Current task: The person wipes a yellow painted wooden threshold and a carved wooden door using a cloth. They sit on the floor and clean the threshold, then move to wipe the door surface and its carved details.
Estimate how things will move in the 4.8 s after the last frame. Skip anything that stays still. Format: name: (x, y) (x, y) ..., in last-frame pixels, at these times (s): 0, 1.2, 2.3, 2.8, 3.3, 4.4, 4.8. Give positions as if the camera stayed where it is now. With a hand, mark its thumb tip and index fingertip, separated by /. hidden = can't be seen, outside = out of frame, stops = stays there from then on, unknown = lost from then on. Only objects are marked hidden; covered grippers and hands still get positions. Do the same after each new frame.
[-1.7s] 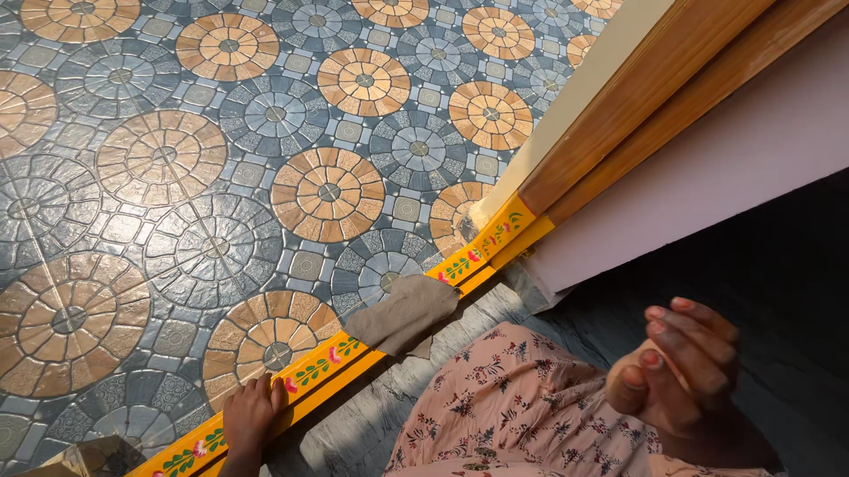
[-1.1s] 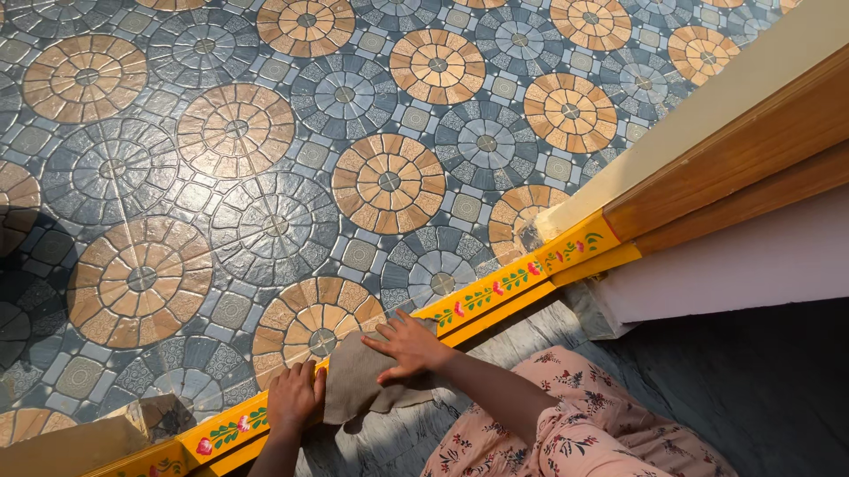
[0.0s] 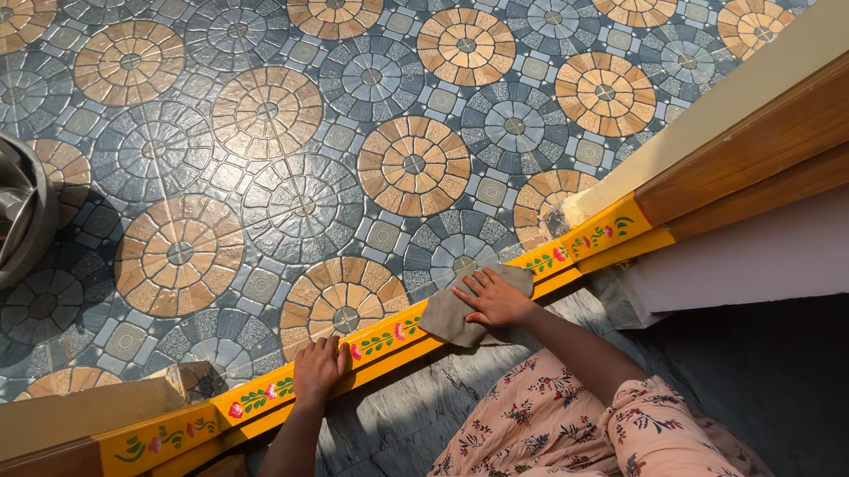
grey cloth: (471, 306) (523, 274) (531, 292) (447, 323) (393, 353) (379, 353) (447, 326)
right hand: (466, 319)/(454, 287) (511, 293)/(510, 255) (522, 309)/(525, 269) (439, 347)/(436, 306) (385, 379)/(381, 336) (363, 383)/(364, 338) (440, 350)/(440, 304)

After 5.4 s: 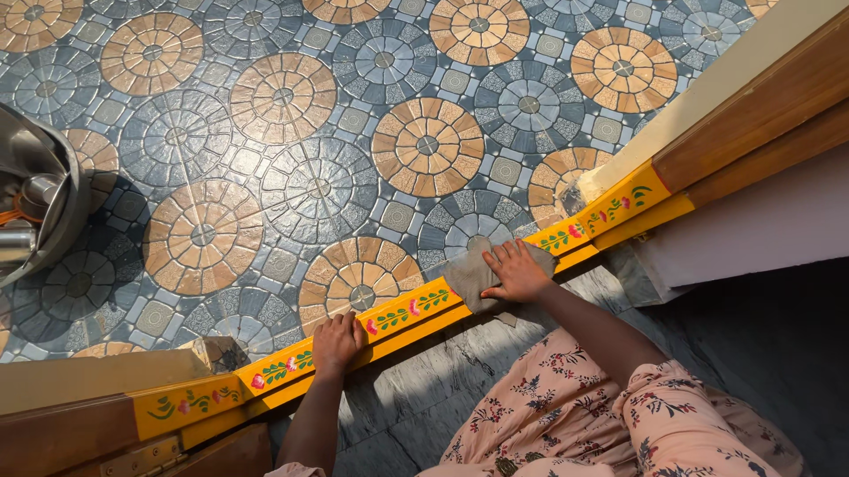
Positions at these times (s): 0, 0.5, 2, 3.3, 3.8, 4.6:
grey cloth: (494, 276) (388, 328) (276, 379) (287, 363) (332, 336) (512, 274)
left hand: (357, 321)/(353, 314) (350, 325)/(345, 314) (298, 357)/(275, 345) (324, 364)/(307, 329) (371, 340)/(351, 306) (544, 283)/(537, 248)
right hand: (483, 295)/(486, 251) (397, 335)/(399, 286) (456, 334)/(448, 293) (457, 332)/(454, 287) (448, 327)/(455, 289) (495, 283)/(519, 256)

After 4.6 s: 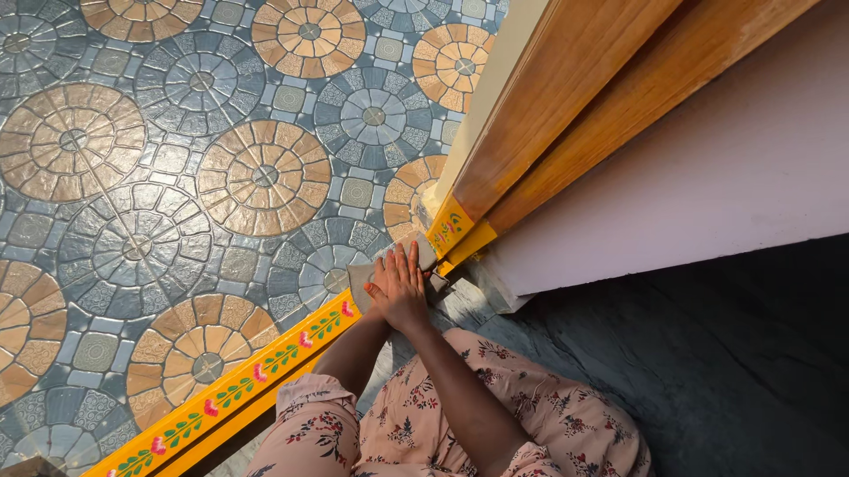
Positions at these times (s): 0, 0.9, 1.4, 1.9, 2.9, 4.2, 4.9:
grey cloth: (389, 270) (243, 374) (198, 432) (186, 420) (396, 273) (184, 412) (291, 341)
left hand: (427, 272)/(414, 238) (282, 363)/(255, 332) (246, 411)/(206, 383) (242, 402)/(205, 373) (431, 272)/(427, 241) (231, 406)/(195, 373) (330, 331)/(304, 299)
right hand: (366, 285)/(390, 250) (380, 313)/(381, 278) (378, 327)/(368, 283) (368, 327)/(361, 285) (371, 272)/(394, 248) (376, 324)/(370, 276) (364, 289)/(371, 260)

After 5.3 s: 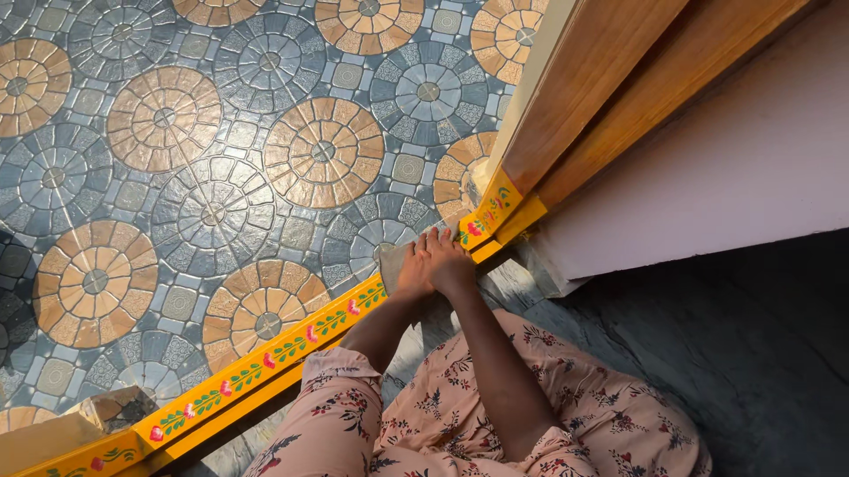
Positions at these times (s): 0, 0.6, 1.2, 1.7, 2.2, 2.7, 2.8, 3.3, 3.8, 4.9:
grey cloth: (414, 265) (428, 253) (236, 387) (228, 395) (315, 336) (415, 296) (420, 290) (471, 230) (471, 234) (486, 226)
left hand: (443, 263)/(445, 235) (459, 263)/(457, 229) (257, 359)/(232, 350) (238, 374)/(215, 369) (338, 314)/(305, 305) (381, 296)/(362, 276) (353, 309)/(334, 288) (327, 314)/(314, 296) stops
right hand: (422, 254)/(431, 231) (419, 257)/(432, 232) (429, 274)/(436, 241) (429, 266)/(442, 231) (425, 265)/(434, 241) (416, 312)/(414, 279) (406, 326)/(399, 292) (441, 235)/(458, 210) (433, 242)/(453, 218) (454, 222)/(480, 203)

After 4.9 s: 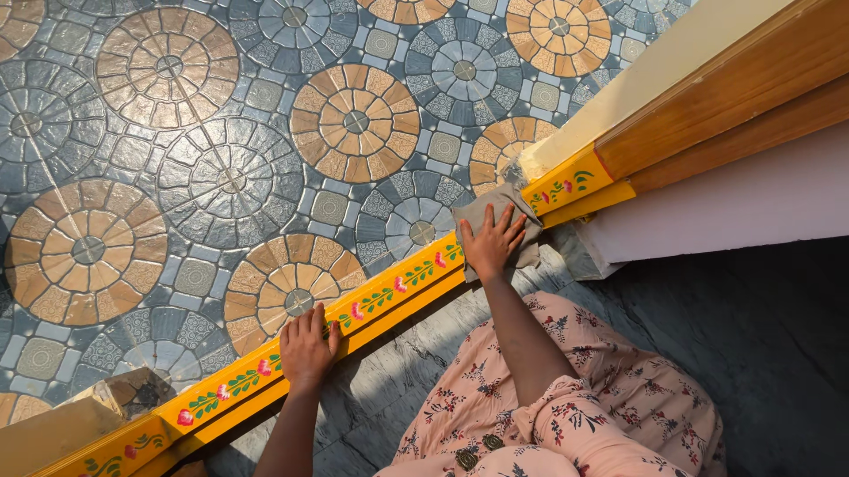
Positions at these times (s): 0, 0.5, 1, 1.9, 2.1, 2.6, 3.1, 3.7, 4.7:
grey cloth: (497, 229) (505, 229) (412, 287) (473, 266) (422, 289) (427, 302) (354, 344) (248, 420) (454, 301)
left hand: (334, 323)/(319, 304) (333, 322)/(318, 302) (335, 332)/(320, 313) (345, 339)/(330, 321) (343, 337)/(327, 317) (445, 275)/(422, 249) (387, 333)/(361, 305) (285, 413)/(237, 390) (481, 297)/(458, 262)
right hand: (465, 222)/(492, 204) (477, 218)/(497, 207) (379, 313)/(387, 269) (435, 290)/(450, 246) (398, 319)/(402, 267) (471, 271)/(485, 248) (470, 273)/(484, 250) (464, 276)/(487, 243) (458, 310)/(460, 281)

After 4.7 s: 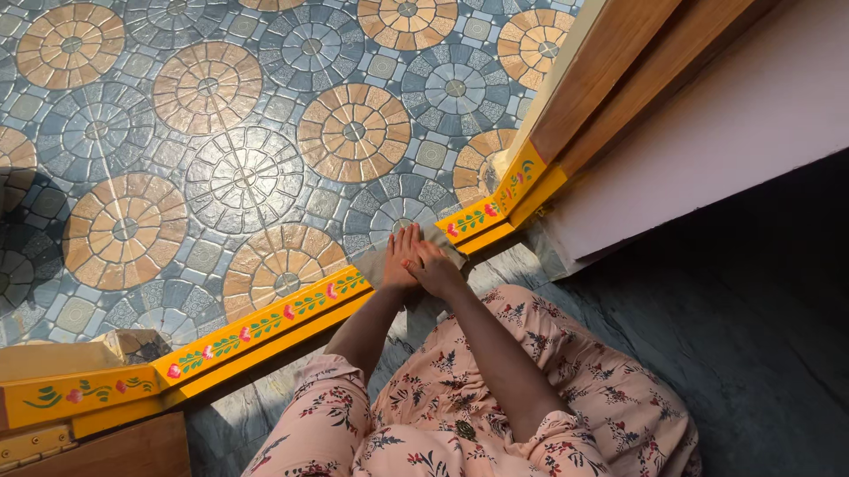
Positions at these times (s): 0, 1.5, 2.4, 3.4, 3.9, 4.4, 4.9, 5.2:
grey cloth: (405, 257) (395, 252) (280, 321) (229, 337) (371, 268) (438, 234) (434, 240) (376, 272)
left hand: (430, 256)/(412, 222) (335, 266)/(312, 245) (305, 319)/(291, 288) (265, 330)/(236, 298) (392, 272)/(380, 242) (445, 246)/(449, 218) (442, 251)/(441, 222) (395, 276)/(379, 246)
right hand: (404, 262)/(414, 240) (380, 272)/(390, 242) (423, 259)/(429, 247) (417, 266)/(436, 234) (421, 253)/(440, 232) (431, 242)/(451, 226) (429, 240)/(448, 224) (422, 254)/(436, 233)

